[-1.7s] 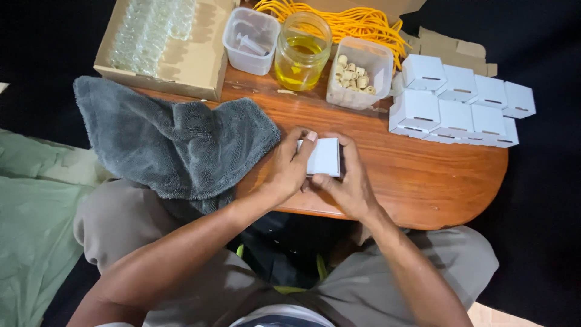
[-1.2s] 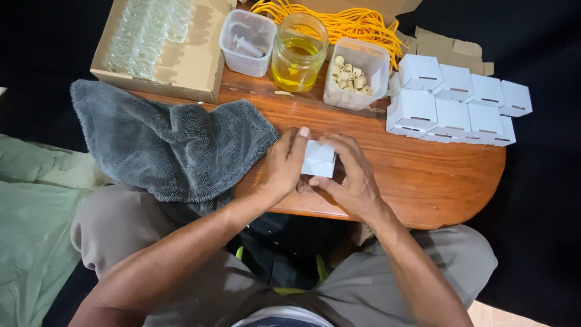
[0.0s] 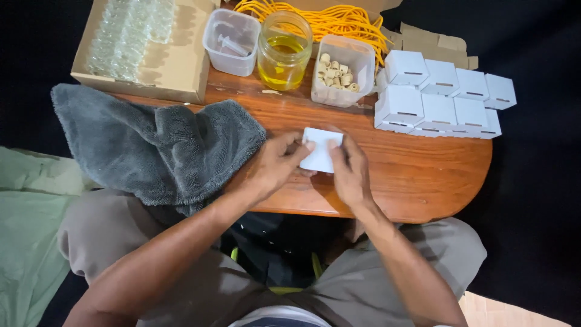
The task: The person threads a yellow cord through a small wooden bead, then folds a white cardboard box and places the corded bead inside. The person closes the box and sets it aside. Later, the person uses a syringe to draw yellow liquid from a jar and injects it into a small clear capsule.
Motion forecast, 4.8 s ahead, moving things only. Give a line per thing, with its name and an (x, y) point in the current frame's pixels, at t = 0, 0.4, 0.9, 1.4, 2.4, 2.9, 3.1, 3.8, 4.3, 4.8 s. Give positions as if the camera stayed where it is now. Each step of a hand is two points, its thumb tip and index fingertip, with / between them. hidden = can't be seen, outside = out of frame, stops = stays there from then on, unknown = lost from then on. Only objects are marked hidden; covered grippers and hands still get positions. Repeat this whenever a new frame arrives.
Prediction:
small white cardboard box: (321, 150) (314, 152) (319, 144) (360, 135) (502, 115) (497, 116) stops
plastic syringe: (232, 46) (232, 46) (232, 46) (232, 46) (232, 46) (232, 46) (232, 46) (232, 46) (230, 35) (228, 23)
left hand: (315, 142)/(314, 141) (309, 144)/(303, 136) (316, 144)/(303, 131) (291, 131)/(301, 153) (300, 149)/(307, 144) (304, 136)/(310, 144) (301, 135)/(313, 139) (274, 144)/(281, 135) (194, 87)/(189, 84) (158, 40)/(155, 37)
right hand: (334, 141)/(328, 127) (317, 149)/(313, 123) (331, 141)/(331, 122) (363, 140)/(386, 113) (519, 109)/(513, 117) (558, 110)/(553, 118) (554, 113)/(524, 119) (232, 70)/(232, 78) (200, 12)/(190, 18) (231, 31)/(230, 40)

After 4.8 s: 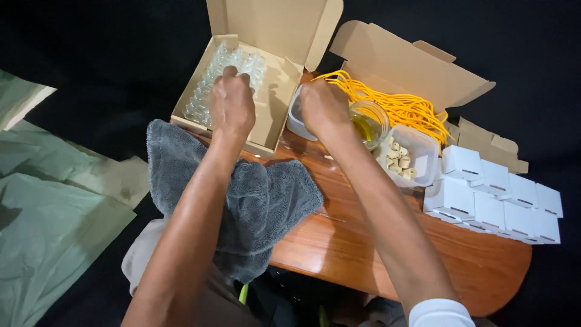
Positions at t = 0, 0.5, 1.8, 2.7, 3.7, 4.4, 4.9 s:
plastic syringe: (313, 95) (315, 85) (393, 203) (414, 195) (375, 126) hidden hidden
small clear glass bottle: hidden (266, 90) (348, 199) (353, 203) stops
left hand: (245, 93)/(243, 90) (272, 92)/(261, 85) (352, 200)/(359, 187) (359, 210)/(364, 183) (377, 138)/(371, 126) (352, 114)/(351, 107) (352, 118)/(350, 107)
right hand: (314, 101)/(310, 107) (330, 94)/(326, 90) (395, 210)/(401, 188) (425, 199)/(436, 187) (392, 126)/(384, 126) (377, 132)/(375, 126) (375, 130)/(378, 125)

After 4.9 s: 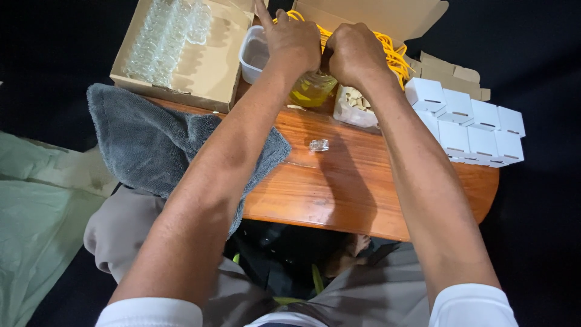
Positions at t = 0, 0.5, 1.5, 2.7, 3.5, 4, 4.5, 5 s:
plastic syringe: hidden hidden hidden (334, 55) (344, 35) (359, 39) (386, 38) (385, 144)
small clear glass bottle: (319, 145) (319, 145) (319, 145) (319, 145) (319, 145) (319, 145) (322, 144) (334, 160)
left hand: (307, 58)/(305, 48) (309, 59)/(308, 45) (319, 64)/(311, 47) (313, 59)/(310, 53) (329, 52)/(327, 53) (321, 141)/(314, 117) (318, 149)/(321, 142) (342, 168)/(343, 156)
right hand: (332, 66)/(334, 62) (332, 72)/(333, 65) (343, 61)/(337, 70) (357, 40)/(350, 50) (341, 48)/outside (352, 39)/outside (385, 34)/outside (398, 134)/(419, 117)

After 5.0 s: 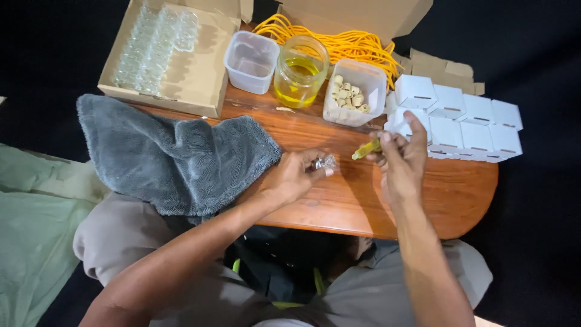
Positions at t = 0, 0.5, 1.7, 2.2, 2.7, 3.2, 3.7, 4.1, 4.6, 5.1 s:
small clear glass bottle: (325, 163) (332, 172) (332, 176) stops
left hand: (332, 171)/(333, 158) (340, 183)/(341, 166) (335, 183)/(336, 172) (338, 183)/(336, 173) (336, 183)/(335, 169) stops
right hand: (386, 135)/(408, 116) (382, 144)/(424, 114) (370, 154)/(413, 118) (364, 160)/(409, 121) (364, 159)/(408, 122) (363, 159)/(405, 122) (362, 159)/(403, 122) stops

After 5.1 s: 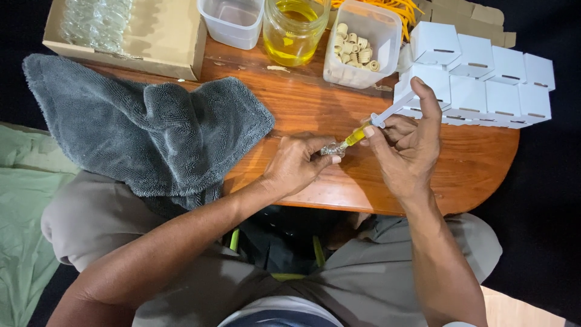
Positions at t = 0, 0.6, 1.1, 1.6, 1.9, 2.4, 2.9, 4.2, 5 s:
right hand: (367, 128)/(418, 83) (368, 129)/(420, 84) (368, 129)/(418, 83) (367, 128)/(416, 83) (368, 129)/(418, 83) (369, 129)/(414, 84) (370, 129)/(414, 85) (369, 128)/(411, 87) (367, 128)/(406, 88)

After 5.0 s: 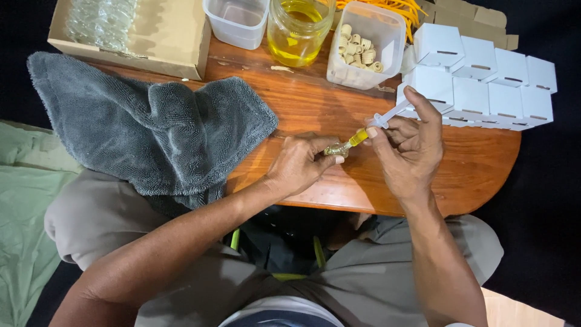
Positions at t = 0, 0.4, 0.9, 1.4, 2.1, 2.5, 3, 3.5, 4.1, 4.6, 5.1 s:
right hand: (371, 128)/(410, 90) (371, 129)/(410, 90) (372, 128)/(408, 90) (372, 129)/(407, 91) (371, 128)/(406, 91) (371, 127)/(405, 91) (372, 128)/(405, 92) (371, 128)/(402, 93) stops

